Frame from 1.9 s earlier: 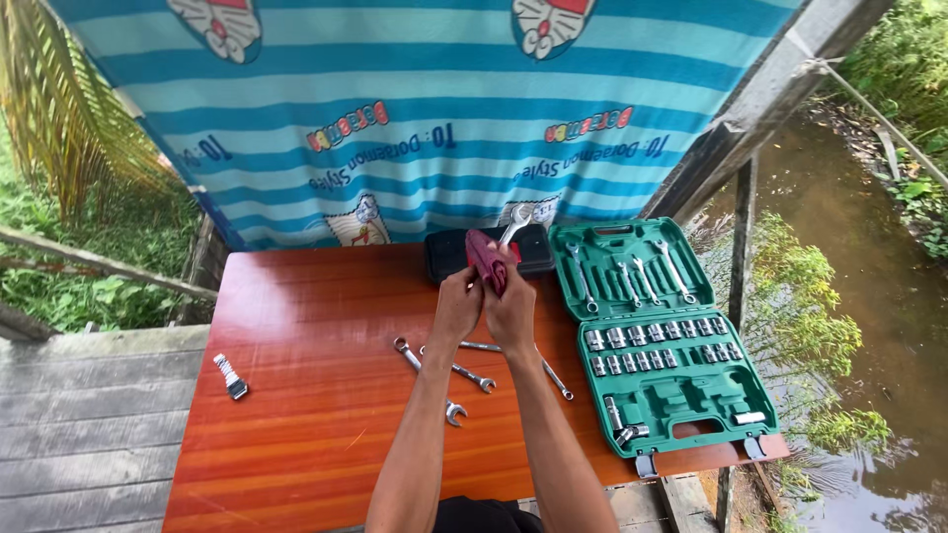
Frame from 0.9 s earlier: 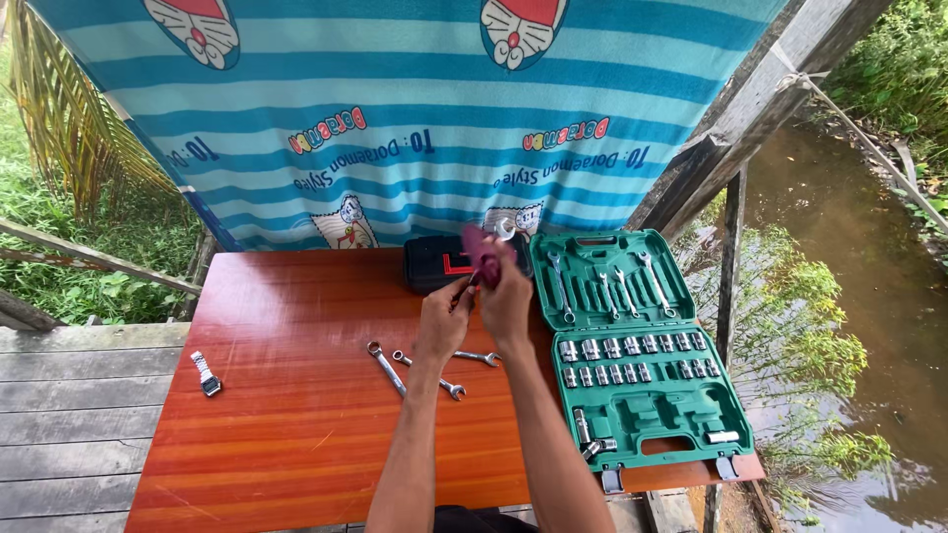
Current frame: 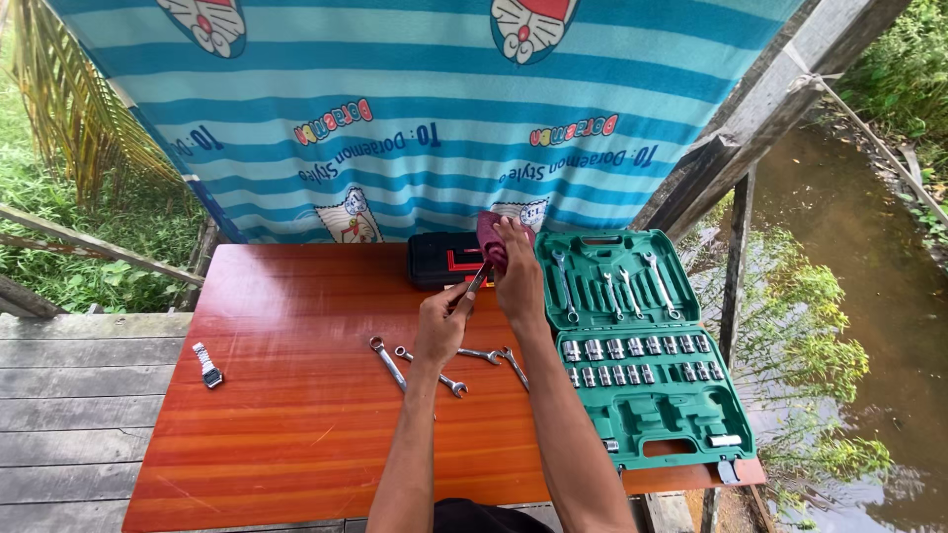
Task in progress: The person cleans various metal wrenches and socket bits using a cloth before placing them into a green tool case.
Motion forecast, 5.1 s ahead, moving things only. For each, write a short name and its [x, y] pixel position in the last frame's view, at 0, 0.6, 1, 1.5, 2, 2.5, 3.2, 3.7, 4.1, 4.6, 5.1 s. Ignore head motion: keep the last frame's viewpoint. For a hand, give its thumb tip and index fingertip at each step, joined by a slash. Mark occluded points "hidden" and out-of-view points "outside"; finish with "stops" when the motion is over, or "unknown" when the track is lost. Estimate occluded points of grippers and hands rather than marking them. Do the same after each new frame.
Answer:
maroon cleaning cloth: [498, 240] [533, 268] [551, 216] [483, 260] [461, 284] [463, 286] [451, 287] [446, 282] [489, 294] [493, 294] [515, 286]
large silver combination wrench: [480, 275] [465, 258] [505, 258] [475, 276] [473, 266] [478, 262] [464, 260] [461, 262] [442, 248] [436, 260] [456, 272]
left hand: [471, 295]/[477, 284] [441, 275]/[459, 293] [484, 286]/[480, 298] [470, 292]/[476, 288] [434, 270]/[459, 301] [431, 273]/[461, 302] [424, 269]/[445, 304] [421, 276]/[445, 306] [440, 277]/[443, 275] [449, 257]/[450, 255] [473, 270]/[476, 261]
right hand: [496, 259]/[501, 221] [534, 264]/[540, 254] [543, 233]/[561, 204] [483, 279]/[486, 246] [466, 302]/[462, 266] [462, 306]/[461, 270] [456, 306]/[453, 271] [451, 299]/[453, 267] [494, 287]/[495, 279] [502, 282]/[500, 273] [525, 270]/[529, 266]

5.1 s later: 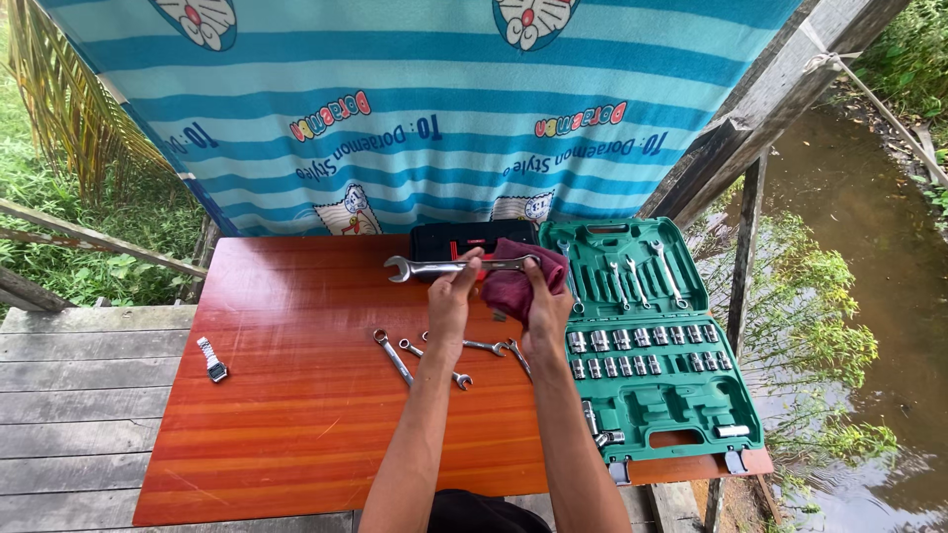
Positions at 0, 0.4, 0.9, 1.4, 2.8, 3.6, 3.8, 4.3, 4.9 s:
maroon cleaning cloth: [520, 280] [531, 286] [529, 251] [501, 253] [526, 277] [521, 261] [519, 258] [545, 237] [488, 248]
large silver combination wrench: [459, 266] [479, 277] [465, 266] [463, 274] [458, 269] [458, 261] [458, 262] [440, 259] [447, 264]
left hand: [477, 265]/[479, 255] [434, 267]/[470, 272] [422, 264]/[457, 265] [421, 267]/[455, 270] [407, 263]/[447, 269] [428, 251]/[443, 257] [417, 249]/[436, 258] [366, 259]/[415, 258] [372, 264]/[421, 265]
right hand: [530, 264]/[534, 259] [543, 268]/[542, 267] [513, 260]/[531, 231] [497, 269]/[509, 231] [541, 261]/[537, 256] [527, 260]/[532, 248] [525, 263]/[532, 248] [534, 249]/[554, 227] [489, 267]/[495, 230]

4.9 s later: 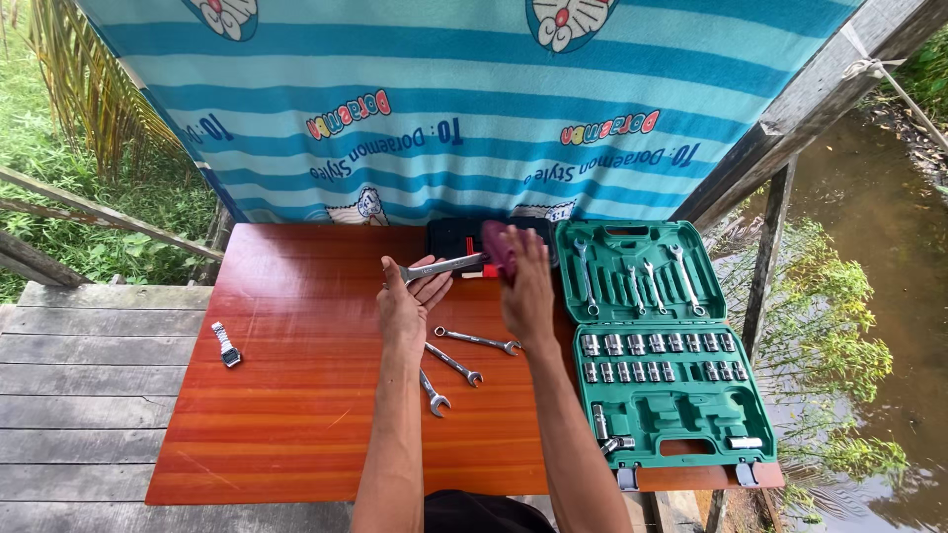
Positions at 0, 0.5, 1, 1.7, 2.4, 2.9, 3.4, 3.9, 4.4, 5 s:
maroon cleaning cloth: [499, 249] [439, 277] [479, 273] [543, 284] [509, 301] [494, 264] [497, 239] [516, 235] [501, 244] [503, 234]
large silver combination wrench: [458, 264] [480, 266] [472, 275] [473, 282] [443, 267] [494, 273] [484, 277] [500, 280] [486, 280] [477, 269]
left hand: [381, 262]/[431, 264] [403, 260]/[442, 279] [416, 270]/[451, 269] [396, 269]/[440, 263] [459, 266]/[476, 269] [477, 288]/[491, 290] [479, 291]/[490, 278] [494, 296]/[506, 287] [466, 298]/[484, 292] [475, 293]/[475, 284]
right hand: [500, 268]/[507, 231] [439, 306]/[437, 263] [464, 297]/[474, 259] [556, 272]/[552, 261] [521, 288]/[516, 280] [492, 289]/[507, 250] [498, 267]/[489, 227] [517, 259]/[510, 222] [503, 265]/[501, 229] [500, 250]/[510, 209]

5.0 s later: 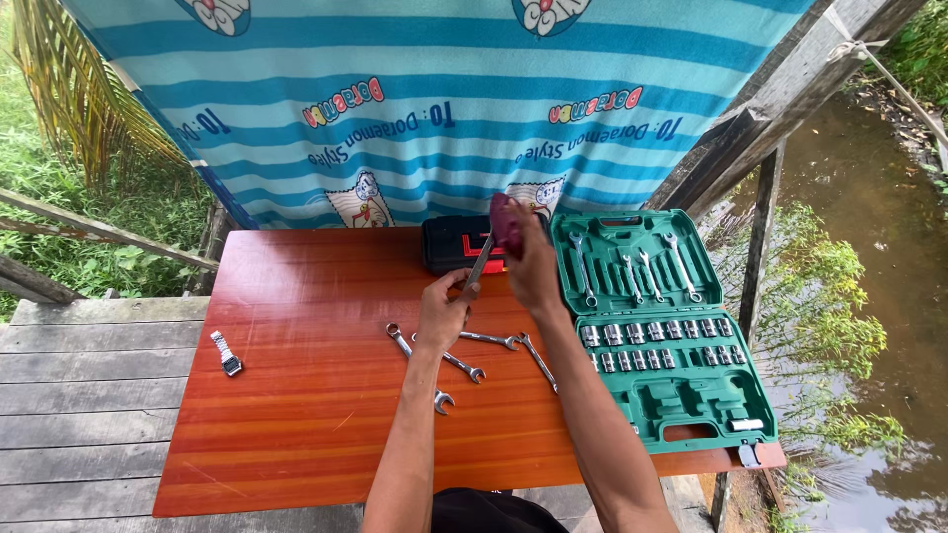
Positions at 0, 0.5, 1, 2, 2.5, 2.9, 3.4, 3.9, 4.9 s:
maroon cleaning cloth: [507, 225] [492, 233] [485, 292] [521, 284] [559, 253] [470, 269] [465, 273] [464, 274] [536, 271]
large silver combination wrench: [481, 261] [480, 266] [466, 257] [468, 270] [446, 262] [458, 265] [463, 266] [464, 269] [470, 272]
left hand: [480, 285]/[480, 275] [477, 286]/[479, 270] [446, 281]/[465, 271] [451, 259]/[469, 257] [417, 260]/[437, 250] [436, 263]/[450, 259] [435, 265]/[456, 266] [434, 269]/[460, 280] [438, 260]/[462, 268]
right hand: [503, 241]/[513, 199] [493, 246]/[493, 211] [483, 290]/[480, 279] [531, 264]/[532, 259] [559, 247]/[561, 240] [470, 290]/[477, 245] [466, 297]/[458, 257] [463, 297]/[461, 258] [540, 250]/[545, 248]

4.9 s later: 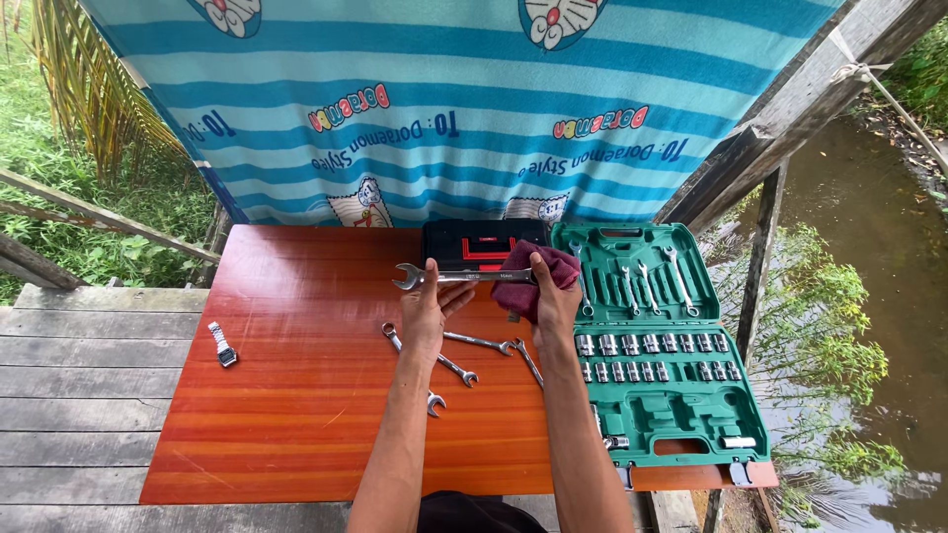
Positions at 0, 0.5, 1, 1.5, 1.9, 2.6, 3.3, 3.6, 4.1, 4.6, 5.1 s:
maroon cleaning cloth: [530, 278] [532, 283] [472, 280] [498, 264] [473, 265] [382, 314] [322, 356] stops
large silver combination wrench: [465, 277] [474, 278] [501, 269] [471, 266] [440, 268] [291, 312] [260, 339] [299, 305] [433, 268] [558, 290] [649, 285]
left hand: [434, 265]/[458, 273] [415, 266]/[457, 269] [439, 269]/[475, 278] [418, 263]/[460, 262] [388, 266]/[431, 265] [249, 340]/[302, 315] [216, 367]/[272, 340] [244, 321]/[305, 299] [366, 253]/[422, 251] [492, 255]/[522, 279] [588, 267]/[586, 279]
right hand: [536, 258]/[542, 256] [549, 257]/[547, 260] [451, 291]/[460, 261] [485, 273]/[498, 242] [474, 285]/[469, 248] [393, 304]/[398, 293] [350, 300]/[346, 290] [382, 280]/[381, 267] [498, 267]/[499, 252] [597, 306]/[598, 297] [663, 314]/[665, 308]

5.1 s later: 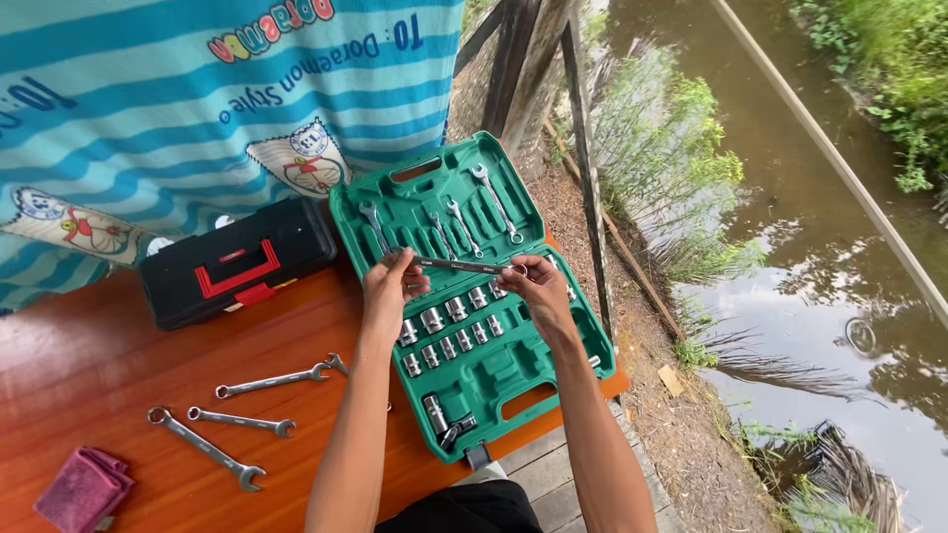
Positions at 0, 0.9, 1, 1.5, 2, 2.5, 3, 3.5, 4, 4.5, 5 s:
large silver combination wrench: [459, 265] [514, 189] [517, 189] [515, 181] [516, 182] [517, 182] [527, 192] stops
medium silver combination wrench: [273, 382] [273, 382] [273, 382] [273, 382] [273, 382] [273, 382] [273, 382] [273, 382] [273, 382] [302, 354] [169, 385]
left hand: [406, 250]/[412, 261] [494, 173]/[490, 158] [494, 172]/[490, 159] [495, 165]/[486, 149] [489, 167]/[485, 150] [489, 170]/[486, 156] [424, 189]/[420, 178] [256, 280]/[255, 274] [292, 359]/[290, 343] [316, 347]/[318, 342] [228, 372]/[220, 370]
right hand: [510, 271]/[514, 261] [526, 243]/[532, 220] [527, 239]/[532, 219] [528, 237]/[527, 221] [534, 241]/[525, 220] [532, 240]/[524, 221] [514, 245]/[511, 232] [391, 307]/[384, 294] [353, 362]/[343, 343] [357, 352]/[349, 339] [242, 350]/[241, 347]

